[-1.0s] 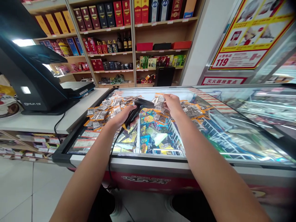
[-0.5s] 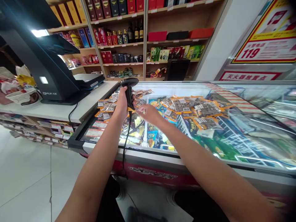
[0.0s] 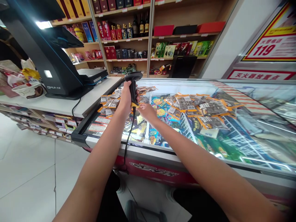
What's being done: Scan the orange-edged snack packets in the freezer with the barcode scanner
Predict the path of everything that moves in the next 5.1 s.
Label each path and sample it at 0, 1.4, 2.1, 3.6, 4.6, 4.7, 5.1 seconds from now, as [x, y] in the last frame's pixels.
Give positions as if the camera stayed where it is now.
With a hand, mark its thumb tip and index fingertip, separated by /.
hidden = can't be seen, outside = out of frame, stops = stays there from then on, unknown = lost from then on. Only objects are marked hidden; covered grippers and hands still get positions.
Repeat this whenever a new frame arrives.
black corded barcode scanner: [133, 83] [150, 91] [128, 82] [147, 89] [133, 85] [133, 84] [136, 83]
left hand: [129, 77]/[135, 87] [150, 90]/[149, 98] [126, 77]/[130, 85] [147, 89]/[148, 96] [130, 78]/[135, 89] [131, 79]/[136, 89] [135, 78]/[139, 88]
right hand: [137, 107]/[136, 110] [176, 89]/[175, 90] [134, 106]/[137, 110] [164, 88]/[165, 89] [137, 83]/[143, 82] unknown

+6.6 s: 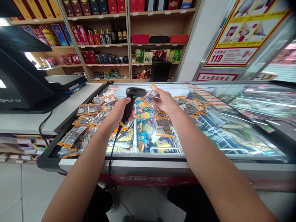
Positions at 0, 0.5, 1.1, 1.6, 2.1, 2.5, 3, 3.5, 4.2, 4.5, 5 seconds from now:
black corded barcode scanner: [132, 97] [140, 104] [118, 92] [121, 93] [133, 98] [133, 99] [116, 92] [115, 92] [131, 97] [133, 99] [116, 92]
orange-edged snack packet: [151, 94] [154, 94] [166, 102] [166, 102] hidden hidden hidden hidden hidden hidden hidden
orange-edged snack packet: hidden hidden hidden [137, 112] [150, 104] [150, 104] hidden hidden hidden hidden hidden
orange-edged snack packet: hidden hidden hidden hidden hidden hidden hidden [126, 112] [145, 101] [145, 101] [159, 102]
left hand: [132, 97]/[132, 105] [139, 106]/[136, 115] [115, 85]/[122, 95] [120, 87]/[125, 97] [131, 99]/[134, 106] [131, 99]/[133, 105] [113, 86]/[119, 95] [111, 85]/[118, 95] [130, 97]/[132, 103] [132, 100]/[132, 106] [115, 86]/[120, 96]
right hand: [153, 90]/[154, 90] [156, 87]/[157, 89] [131, 110]/[136, 103] [137, 116]/[137, 106] [146, 100]/[150, 100] [148, 98]/[149, 98] [142, 97]/[146, 98] [123, 111]/[127, 115] [146, 90]/[147, 93] [148, 90]/[149, 94] [162, 92]/[165, 90]

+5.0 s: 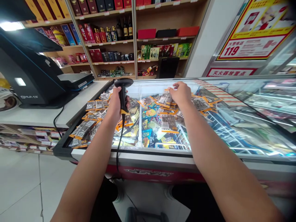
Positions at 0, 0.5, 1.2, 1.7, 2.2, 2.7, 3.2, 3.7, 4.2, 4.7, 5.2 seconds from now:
black corded barcode scanner: [123, 88] [119, 88] [140, 97] [129, 91] [118, 87] [126, 87] [140, 96] [126, 87] [116, 86] stops
orange-edged snack packet: hidden hidden hidden hidden hidden [138, 100] [151, 101] [161, 100] [161, 104] [161, 104] hidden
left hand: [121, 83]/[126, 92] [116, 81]/[122, 91] [139, 97]/[138, 106] [128, 87]/[131, 95] [114, 81]/[121, 91] [124, 83]/[129, 92] [138, 96]/[137, 104] [124, 83]/[129, 92] [111, 81]/[120, 89] [112, 82]/[119, 90] [115, 81]/[123, 89]
right hand: [168, 88]/[171, 86] [126, 116]/[129, 113] [155, 90]/[161, 87] [159, 93]/[164, 86] [120, 118]/[128, 123] [141, 94]/[142, 98] [151, 87]/[154, 95] [164, 89]/[165, 93] [121, 120]/[127, 119] [120, 125]/[126, 117] [137, 106]/[136, 99]

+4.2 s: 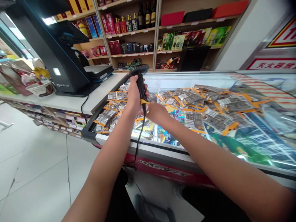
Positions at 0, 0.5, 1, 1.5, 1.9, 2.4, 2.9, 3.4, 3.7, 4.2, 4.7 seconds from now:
black corded barcode scanner: [140, 76] [139, 76] [142, 76] [162, 86] [162, 86] [137, 75] [142, 76] [165, 90] [163, 89] [137, 77] [139, 76]
orange-edged snack packet: hidden [152, 99] [156, 97] [172, 94] [177, 93] [190, 96] [190, 96] hidden hidden hidden hidden
orange-edged snack packet: hidden hidden hidden hidden hidden hidden [154, 96] [181, 82] [182, 84] hidden hidden
left hand: [136, 71]/[143, 79] [137, 72]/[143, 80] [140, 71]/[146, 79] [163, 85]/[161, 94] [161, 83]/[160, 93] [134, 70]/[140, 79] [140, 70]/[146, 80] [165, 89]/[160, 101] [163, 87]/[160, 97] [135, 70]/[140, 80] [138, 70]/[144, 79]
right hand: [140, 113]/[145, 112] [138, 118]/[144, 110] [158, 99]/[157, 91] [177, 83]/[177, 83] [181, 83]/[181, 82] [142, 105]/[146, 107] [155, 98]/[158, 93] [183, 80]/[187, 78] [182, 82]/[184, 79] [141, 109]/[143, 113] [149, 101]/[149, 103]

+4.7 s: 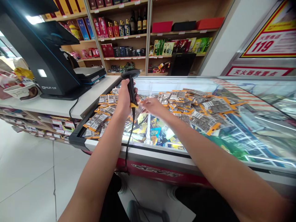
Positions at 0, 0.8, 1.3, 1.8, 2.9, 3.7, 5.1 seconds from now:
black corded barcode scanner: [130, 80] [157, 97] [132, 81] [138, 79] [136, 80] [159, 101] [132, 80]
orange-edged snack packet: [139, 108] [172, 91] hidden hidden hidden hidden hidden
orange-edged snack packet: hidden hidden hidden hidden [146, 102] [172, 94] hidden
left hand: [129, 74]/[135, 83] [156, 97]/[152, 106] [132, 75]/[136, 84] [137, 77]/[142, 83] [134, 74]/[139, 84] [155, 102]/[150, 114] [132, 76]/[134, 86]
right hand: [141, 104]/[141, 106] [177, 84]/[178, 86] [149, 99]/[147, 99] [120, 135]/[113, 132] [148, 109]/[148, 97] [177, 94]/[169, 89] [153, 88]/[153, 84]

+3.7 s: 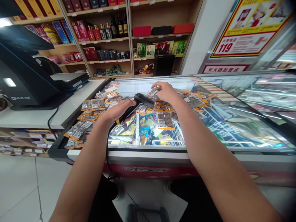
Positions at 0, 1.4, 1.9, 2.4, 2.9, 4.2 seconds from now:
black corded barcode scanner: [139, 102] [111, 84] [136, 98] [134, 97] [108, 83] [125, 90]
orange-edged snack packet: hidden [130, 95] [150, 87] [150, 86] hidden hidden
left hand: [136, 103]/[132, 116] [111, 81]/[115, 89] [135, 101]/[131, 108] [133, 100]/[131, 106] [110, 83]/[110, 90] [123, 88]/[127, 95]
right hand: [158, 94]/[150, 89] [136, 89]/[135, 86] [151, 77]/[150, 81] [150, 76]/[150, 80] [123, 100]/[125, 100] [137, 87]/[145, 71]

